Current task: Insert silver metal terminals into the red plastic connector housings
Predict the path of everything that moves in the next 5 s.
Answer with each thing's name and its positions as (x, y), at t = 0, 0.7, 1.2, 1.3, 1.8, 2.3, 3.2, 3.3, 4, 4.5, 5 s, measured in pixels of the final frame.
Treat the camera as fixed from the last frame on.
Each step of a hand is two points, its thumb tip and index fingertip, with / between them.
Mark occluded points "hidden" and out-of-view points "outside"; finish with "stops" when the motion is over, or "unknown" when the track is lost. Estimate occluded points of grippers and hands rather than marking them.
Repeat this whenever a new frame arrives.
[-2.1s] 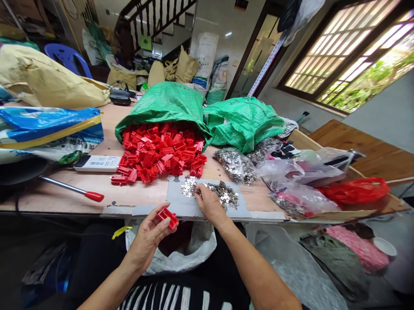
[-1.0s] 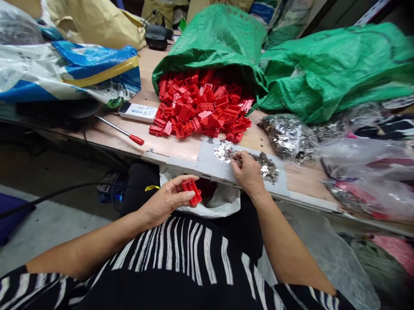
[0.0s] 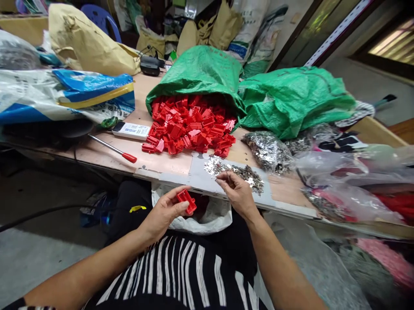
red plastic connector housing: (187, 201) (192, 195) (193, 191) (193, 187) (194, 180) (198, 186) (206, 170) (206, 169) (188, 178) (190, 184) (195, 188)
small yellow-handled screwdriver: hidden hidden (207, 192) (212, 190) (210, 187) (217, 189) hidden hidden (221, 182) (220, 185) (211, 190)
left hand: (189, 203)/(190, 188) (195, 199)/(195, 181) (196, 193)/(195, 178) (197, 191)/(194, 176) (201, 188)/(198, 177) (205, 193)/(202, 181) (207, 175)/(218, 169) (206, 172)/(215, 164) (196, 185)/(192, 170) (198, 189)/(191, 177) (201, 194)/(200, 181)
right hand: (218, 181)/(217, 180) (198, 205)/(196, 206) (209, 197)/(205, 189) (215, 192)/(208, 184) (211, 188)/(207, 185) (212, 190)/(211, 188) (233, 181)/(231, 177) (233, 180)/(231, 178) (222, 182)/(220, 182) (222, 186)/(221, 185) (210, 192)/(205, 190)

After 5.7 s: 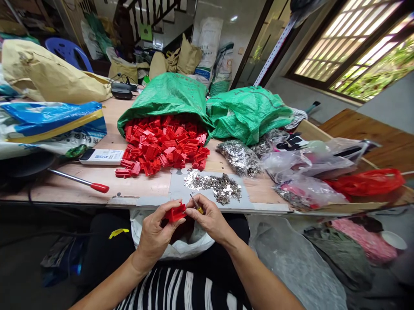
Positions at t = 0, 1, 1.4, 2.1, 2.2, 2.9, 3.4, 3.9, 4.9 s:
red plastic connector housing: (176, 213) (181, 227) (172, 212) (173, 209) (173, 210) (174, 208) (179, 211) (174, 200) (176, 202)
small yellow-handled screwdriver: (197, 205) (197, 218) (194, 192) (192, 200) (191, 201) (194, 205) (195, 207) (190, 198) (183, 206)
left hand: (181, 218)/(180, 204) (185, 234)/(186, 219) (177, 215)/(175, 203) (179, 212)/(176, 202) (178, 213)/(176, 202) (179, 213)/(178, 198) (183, 217)/(182, 200) (177, 204)/(179, 194) (178, 207)/(181, 196)
right hand: (187, 209)/(190, 209) (191, 227)/(191, 222) (195, 193)/(193, 191) (180, 201)/(182, 205) (181, 202)/(184, 206) (183, 204)/(188, 211) (185, 211)/(190, 212) (191, 202)/(185, 199) (187, 205)/(185, 208)

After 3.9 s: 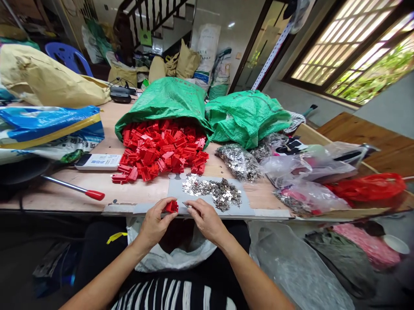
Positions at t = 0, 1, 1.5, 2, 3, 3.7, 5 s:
red plastic connector housing: (171, 207) (174, 209) (173, 210) (172, 217) (167, 206) (172, 207) (172, 217)
small yellow-handled screwdriver: (188, 205) (182, 213) (186, 211) (185, 215) (184, 211) (181, 211) hidden
left hand: (175, 212)/(177, 200) (176, 214)/(179, 203) (177, 216)/(177, 206) (170, 210)/(170, 213) (173, 212)/(170, 199) (176, 213)/(179, 202) (168, 210)/(172, 208)
right hand: (189, 209)/(183, 206) (185, 212)/(183, 215) (188, 214)/(183, 211) (184, 224)/(176, 209) (187, 214)/(181, 211) (185, 213)/(180, 212) (180, 224)/(174, 209)

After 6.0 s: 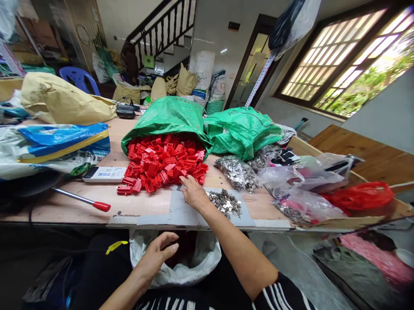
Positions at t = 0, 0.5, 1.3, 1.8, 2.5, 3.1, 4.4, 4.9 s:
red plastic connector housing: hidden (174, 212) (173, 232) (174, 233) (171, 232) (174, 232) stops
left hand: (179, 243)/(179, 238) (176, 232)/(167, 211) (175, 230)/(174, 223) (175, 231)/(174, 223) (172, 230)/(172, 223) (176, 232)/(173, 222) (182, 236)/(180, 224) (179, 236)/(178, 225)
right hand: (182, 189)/(180, 177) (179, 216)/(172, 216) (210, 202)/(208, 199) (211, 204)/(209, 199) (214, 206)/(212, 205) (213, 212)/(212, 211) (188, 232)/(187, 233) (186, 232)/(183, 230)

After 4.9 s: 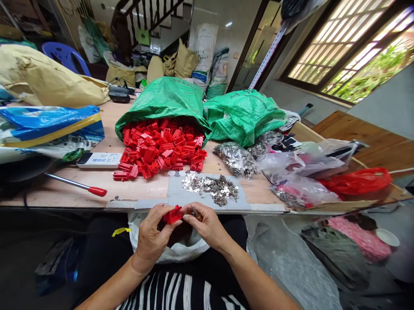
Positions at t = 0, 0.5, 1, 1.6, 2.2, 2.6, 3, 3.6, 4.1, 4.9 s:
red plastic connector housing: (173, 215) (174, 218) (175, 216) (174, 217) (175, 217) (176, 216) (175, 217) (176, 219) (173, 210) (175, 204)
small yellow-handled screwdriver: (196, 214) (195, 216) (196, 213) (195, 214) (195, 208) (196, 207) (196, 208) (195, 211) (197, 199) (181, 209)
left hand: (177, 219)/(176, 209) (178, 222)/(177, 212) (179, 220)/(179, 211) (178, 220)/(177, 211) (179, 222)/(178, 212) (181, 220)/(179, 209) (181, 221)/(178, 211) (180, 224)/(180, 215) (175, 213)/(177, 203) (173, 208)/(182, 192)
right hand: (184, 215)/(181, 214) (184, 219)/(181, 220) (189, 218)/(187, 218) (185, 216)/(182, 217) (183, 214)/(188, 214) (186, 212)/(189, 212) (184, 215)/(188, 213) (185, 219)/(189, 217) (195, 203)/(191, 200) (183, 212)/(177, 208)

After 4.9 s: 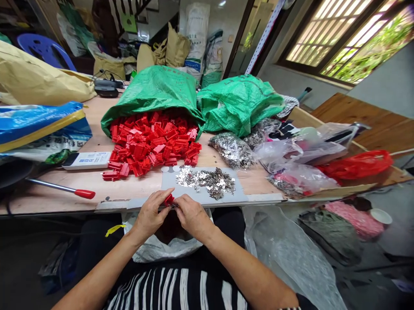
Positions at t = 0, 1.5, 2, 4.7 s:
red plastic connector housing: (169, 201) (168, 201) (155, 208) (159, 205)
small yellow-handled screwdriver: (175, 205) hidden (195, 195) hidden
left hand: (168, 204)/(176, 188) (169, 205)/(174, 191) (165, 211)/(159, 202) (172, 211)/(163, 200)
right hand: (178, 208)/(171, 205) (177, 205)/(174, 206) (195, 200)/(190, 196) unknown

